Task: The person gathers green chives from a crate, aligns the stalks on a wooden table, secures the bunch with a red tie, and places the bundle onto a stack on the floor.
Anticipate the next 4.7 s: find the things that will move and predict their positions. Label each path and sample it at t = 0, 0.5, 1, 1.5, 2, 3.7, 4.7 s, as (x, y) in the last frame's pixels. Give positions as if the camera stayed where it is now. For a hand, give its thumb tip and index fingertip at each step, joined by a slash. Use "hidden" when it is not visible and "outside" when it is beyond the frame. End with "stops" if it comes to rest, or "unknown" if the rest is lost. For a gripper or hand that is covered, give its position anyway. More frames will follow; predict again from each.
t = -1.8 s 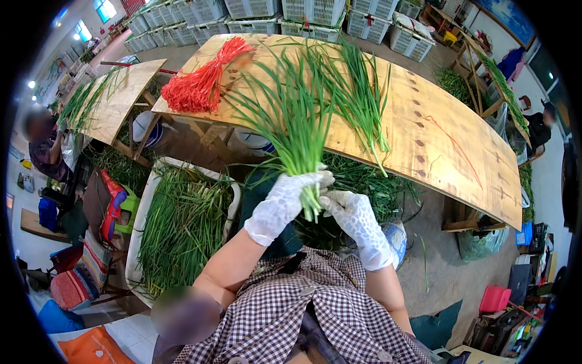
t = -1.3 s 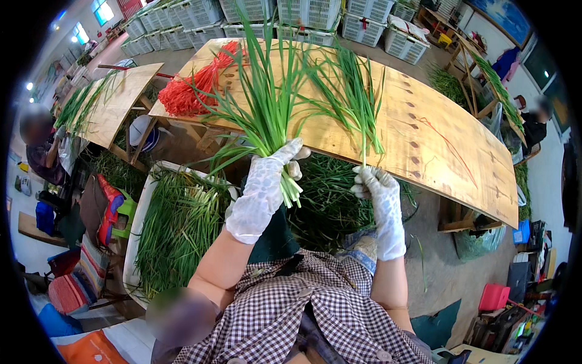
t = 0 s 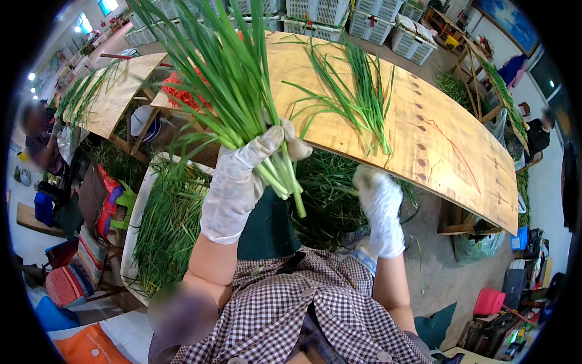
bunch of green chives: (241, 105) (243, 112) (255, 108) (261, 122) (283, 133) (301, 135) (293, 141)
left hand: (276, 129)/(283, 116) (278, 139)/(277, 129) (295, 140)/(291, 135) (303, 147)/(295, 146) (318, 167)/(311, 164) (332, 168)/(327, 168) (323, 174)/(322, 172)
right hand: (359, 175)/(365, 175) (351, 166)/(350, 165) (371, 118)/(374, 124) (333, 188)/(336, 185) (325, 196)/(328, 190) (347, 186)/(337, 186) (350, 196)/(353, 191)

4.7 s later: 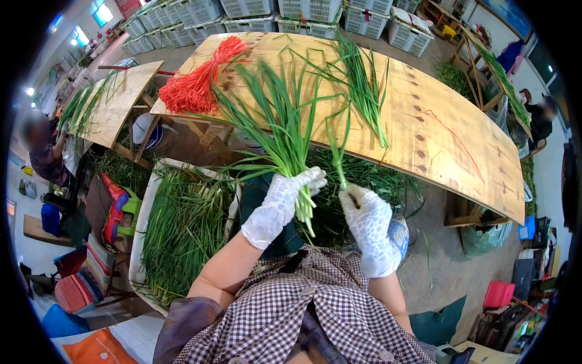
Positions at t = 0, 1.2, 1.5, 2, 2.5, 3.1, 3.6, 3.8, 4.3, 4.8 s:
bunch of green chives: (286, 141) (292, 126) (289, 132) (278, 118) (263, 115) (209, 42) (272, 82) (267, 78) (271, 105) (282, 127)
single chive stalk: hidden (331, 135) (328, 151) (313, 145) hidden hidden hidden hidden hidden hidden
single chive stalk: hidden hidden hidden hidden hidden hidden hidden hidden (333, 122) (320, 140)
left hand: (317, 172)/(317, 170) (323, 149)/(319, 149) (323, 158)/(317, 157) (312, 142)/(306, 145) (294, 134)/(300, 128) (222, 31)/(253, 27) (285, 85)/(298, 87) (277, 83)/(292, 84) (308, 121)/(309, 123) (316, 157)/(307, 152)
right hand: (345, 192)/(348, 187) (330, 202)/(339, 201) (337, 178)/(337, 172) (336, 232)/(340, 226) (366, 140)/(373, 143) (377, 126)/(381, 130) (379, 124)/(387, 129) (361, 126)/(374, 130) (342, 175)/(350, 175) (320, 190)/(328, 180)

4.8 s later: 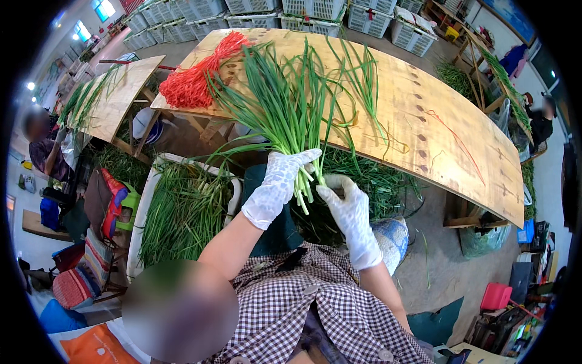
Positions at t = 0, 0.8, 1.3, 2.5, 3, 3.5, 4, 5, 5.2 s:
bunch of green chives: (285, 123) (276, 113) (287, 129) (277, 102) (294, 119) (264, 105) (326, 5) (338, 130) (322, 120)
single chive stalk: (323, 136) (307, 136) (316, 140) hidden hidden hidden hidden hidden hidden
single chive stalk: hidden hidden hidden (359, 94) (328, 130) (295, 126) hidden hidden hidden
left hand: (319, 153)/(309, 149) (308, 139)/(307, 141) (313, 160)/(309, 156) (304, 113)/(306, 115) (326, 151)/(318, 147) (290, 138)/(279, 128) (361, 37)/(355, 55) (356, 176)/(356, 171) (342, 166)/(341, 149)
right hand: (321, 187)/(330, 178) (354, 210)/(357, 205) (324, 187)/(328, 183) (371, 143)/(370, 143) (330, 188)/(336, 175) (332, 220)/(337, 218) (324, 175)/(317, 165) (352, 191)/(344, 191) (368, 163)/(365, 162)

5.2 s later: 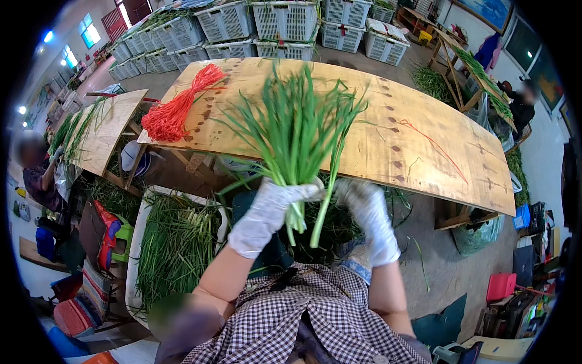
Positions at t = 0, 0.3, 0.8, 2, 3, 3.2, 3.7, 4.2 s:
bunch of green chives: (293, 146) (271, 128) (296, 165) (334, 140) (324, 140) (321, 138) (320, 136) (318, 135)
left hand: (315, 187)/(314, 171) (295, 167)/(300, 157) (316, 199)/(313, 190) (341, 173)/(348, 173) (341, 175)/(355, 170) (331, 173)/(352, 170) (333, 169)/(346, 169) (330, 166)/(348, 167)
right hand: (345, 181)/(342, 180) (361, 127)/(365, 121) (331, 185)/(328, 195) (358, 190)/(360, 180) (357, 189)/(361, 173) (348, 197)/(351, 188) (343, 180)/(348, 182) (355, 227)/(359, 228)

